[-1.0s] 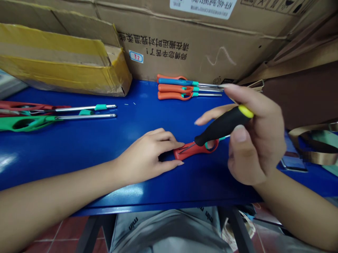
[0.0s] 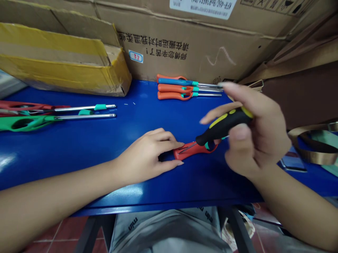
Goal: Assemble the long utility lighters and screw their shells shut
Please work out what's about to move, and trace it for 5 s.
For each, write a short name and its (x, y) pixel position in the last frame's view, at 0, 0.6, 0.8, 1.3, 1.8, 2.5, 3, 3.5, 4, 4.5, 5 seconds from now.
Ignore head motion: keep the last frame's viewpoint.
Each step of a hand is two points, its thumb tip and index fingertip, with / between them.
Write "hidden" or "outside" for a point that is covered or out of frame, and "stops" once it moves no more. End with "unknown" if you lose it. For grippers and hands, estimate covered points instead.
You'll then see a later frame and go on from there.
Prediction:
black and yellow screwdriver: (219, 127) (216, 129) (218, 129) (216, 131) (216, 131) (215, 128) (216, 134) (214, 131) (214, 129) (213, 126) (216, 132)
right hand: (221, 133)/(233, 86) (194, 136)/(190, 94) (206, 139)/(203, 98) (195, 142)/(192, 99) (212, 141)/(232, 105) (218, 137)/(219, 93) (204, 144)/(203, 111) (216, 143)/(212, 105) (224, 139)/(216, 95) (215, 134)/(214, 93) (215, 138)/(215, 106)

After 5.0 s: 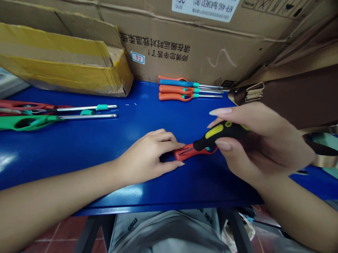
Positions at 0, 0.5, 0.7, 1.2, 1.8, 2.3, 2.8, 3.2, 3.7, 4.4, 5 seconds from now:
red utility lighter: (193, 150) (193, 152) (193, 152) (195, 151) (196, 151) (196, 153) (188, 153) stops
black and yellow screwdriver: (218, 134) (217, 135) (215, 136) (217, 132) (210, 132) (210, 136) (214, 142) (211, 144) (214, 140) (216, 140) (215, 144)
right hand: (216, 140)/(217, 108) (234, 142)/(217, 100) (221, 144)/(218, 106) (216, 138)/(222, 100) (219, 138)/(202, 110) (202, 146)/(193, 116) (199, 150)/(197, 127) (203, 153)/(194, 131) (205, 149)/(202, 124) (202, 149)/(202, 128) (194, 152)/(192, 132)

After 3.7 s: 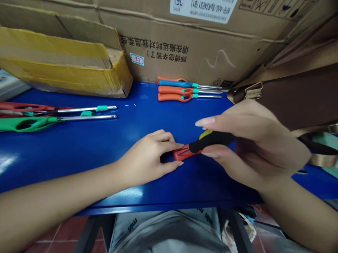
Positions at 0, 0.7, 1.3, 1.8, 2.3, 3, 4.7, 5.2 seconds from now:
red utility lighter: (188, 153) (188, 153) (187, 153) (183, 155) (185, 154) (194, 151) (173, 83) (181, 87)
black and yellow screwdriver: (210, 140) (212, 140) (211, 144) (202, 141) (203, 144) (218, 130) (188, 85) (169, 100)
metal lighter tube with wired igniter: (88, 118) (88, 118) (88, 118) (88, 118) (88, 118) (88, 118) outside (103, 170)
left hand: (181, 160)/(185, 154) (182, 161)/(184, 156) (182, 160)/(185, 153) (181, 159)/(186, 151) (182, 161)/(185, 153) (179, 159)/(184, 151) (109, 124)/(106, 114) (142, 146)/(149, 145)
right hand: (202, 148)/(198, 124) (199, 149)/(197, 128) (191, 152)/(189, 132) (193, 149)/(183, 135) (210, 149)/(187, 139) (229, 133)/(218, 97) (178, 88)/(177, 80) (176, 107)/(164, 102)

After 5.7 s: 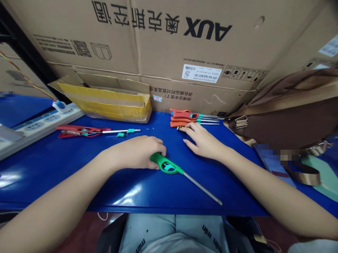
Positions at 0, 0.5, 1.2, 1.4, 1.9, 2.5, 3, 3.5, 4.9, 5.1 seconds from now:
black and yellow screwdriver: (183, 129) (190, 132) stops
green lighter shell half: (166, 165) (187, 154) (193, 153) (193, 152) (192, 152) (193, 153) (194, 153) (194, 153) (192, 147) (193, 144)
green lighter shell half: hidden hidden (188, 148) (190, 175) stops
metal lighter tube with wired igniter: (203, 188) (212, 155) (210, 154) (209, 153) (223, 155) (230, 157) (232, 154) (199, 160) (203, 158) (215, 158)
clear fuel tank: hidden hidden hidden (179, 152) (178, 154) (182, 153) (183, 156) (182, 156) (184, 164) (184, 164)
teal lighter trigger: (168, 167) (192, 156) (197, 158) hidden hidden hidden hidden hidden (197, 160) (196, 159)
left hand: (156, 168)/(165, 160) (176, 159)/(178, 152) (182, 160)/(182, 141) (185, 169)/(185, 145) (182, 156)/(181, 155) (185, 154)/(186, 153) (186, 157)/(186, 157) (186, 158)/(187, 159) (183, 158)/(184, 156) (183, 161)/(183, 156)
right hand: (185, 141)/(180, 133) (195, 162)/(194, 155) (206, 150)/(215, 157) (210, 159)/(222, 164) (194, 158)/(193, 152) (190, 158)/(192, 160) (195, 159)/(198, 163) (197, 155)/(200, 161) (204, 158)/(199, 159) (208, 160)/(205, 160)

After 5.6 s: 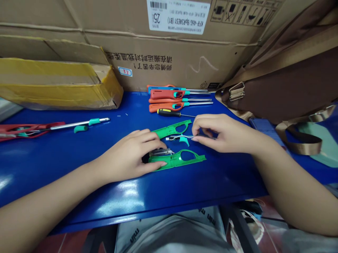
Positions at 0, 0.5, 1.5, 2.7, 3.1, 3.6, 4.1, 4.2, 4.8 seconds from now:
green lighter shell half: (174, 160) (171, 153) (170, 152) (172, 149) stops
metal lighter tube with wired igniter: (198, 138) (198, 149) stops
clear fuel tank: (161, 152) (159, 144) (163, 143) stops
teal lighter trigger: (184, 141) (184, 141) (182, 135) (181, 131) stops
left hand: (165, 163)/(167, 151) (162, 152)/(164, 141) (162, 159)/(163, 158) (170, 145)/(164, 164) (171, 148)/(166, 165) (171, 150)/(169, 162) (169, 153)/(166, 165) (168, 153)/(166, 165) (167, 155)/(167, 162)
right hand: (195, 140)/(197, 139) (199, 147)/(197, 151) (187, 135)/(193, 138) (178, 153)/(176, 154) (172, 159)/(173, 159) (174, 156)/(175, 158) (173, 156)/(177, 157) (174, 155)/(176, 159) (173, 154)/(176, 161)

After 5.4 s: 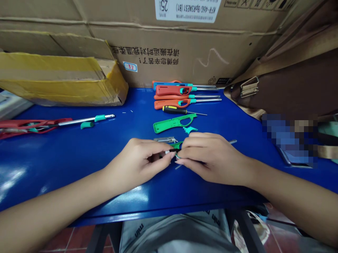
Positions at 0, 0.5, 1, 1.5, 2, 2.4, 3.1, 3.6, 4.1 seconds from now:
metal lighter tube with wired igniter: (203, 149) (178, 148) (177, 149) (177, 152) (179, 153) (179, 150) (180, 154) (180, 153) (191, 151)
left hand: (174, 155)/(173, 160) (173, 150)/(174, 156) (179, 149)/(173, 159) (182, 161)/(174, 162) (181, 153)/(170, 160) (179, 145)/(169, 154) (181, 154)/(170, 162) (176, 151)/(171, 158) (173, 147)/(170, 155)
right hand: (179, 161)/(180, 163) (180, 158)/(182, 160) (181, 157)/(181, 158) (181, 156)/(182, 158) (182, 153)/(183, 156) (181, 153)/(183, 157) (182, 154)/(181, 161) (182, 154)/(181, 158) (191, 155)/(192, 156)

